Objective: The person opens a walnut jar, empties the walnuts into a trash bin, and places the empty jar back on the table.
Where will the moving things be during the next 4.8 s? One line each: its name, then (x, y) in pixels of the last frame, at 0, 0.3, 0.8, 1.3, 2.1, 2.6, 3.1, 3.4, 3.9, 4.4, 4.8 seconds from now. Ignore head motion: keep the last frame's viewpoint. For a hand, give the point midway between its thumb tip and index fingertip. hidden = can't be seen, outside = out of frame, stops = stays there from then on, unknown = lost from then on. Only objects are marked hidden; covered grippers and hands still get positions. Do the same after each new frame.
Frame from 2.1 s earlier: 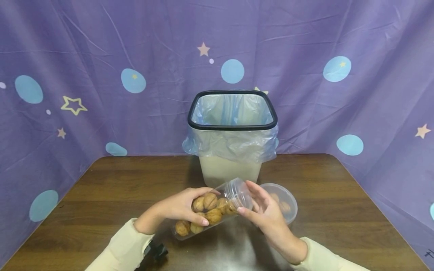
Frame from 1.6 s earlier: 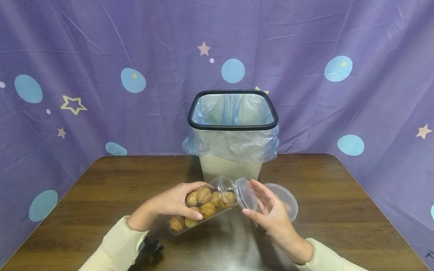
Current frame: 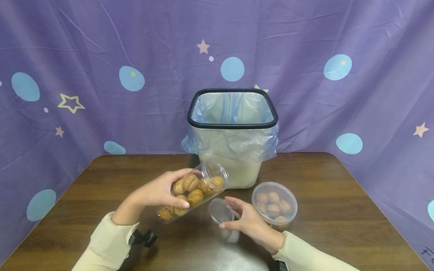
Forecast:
tall clear plastic jar of walnuts: (191, 192) (191, 190) (189, 188) (186, 179) (182, 167) (179, 159) (177, 150) (175, 143) (171, 132) (168, 126) (162, 118)
right hand: (218, 210) (218, 210) (217, 212) (217, 207) (245, 169) (273, 128) (268, 110) (263, 108) stops

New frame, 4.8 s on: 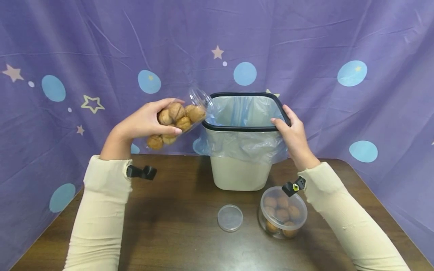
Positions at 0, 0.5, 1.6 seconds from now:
tall clear plastic jar of walnuts: (178, 120) (183, 115) (190, 105)
left hand: (178, 117) (184, 111) (191, 103)

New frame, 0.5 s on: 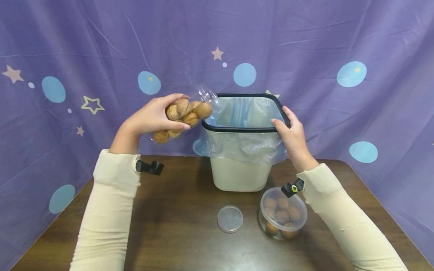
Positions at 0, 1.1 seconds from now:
tall clear plastic jar of walnuts: (183, 116) (190, 106)
left hand: (184, 112) (191, 104)

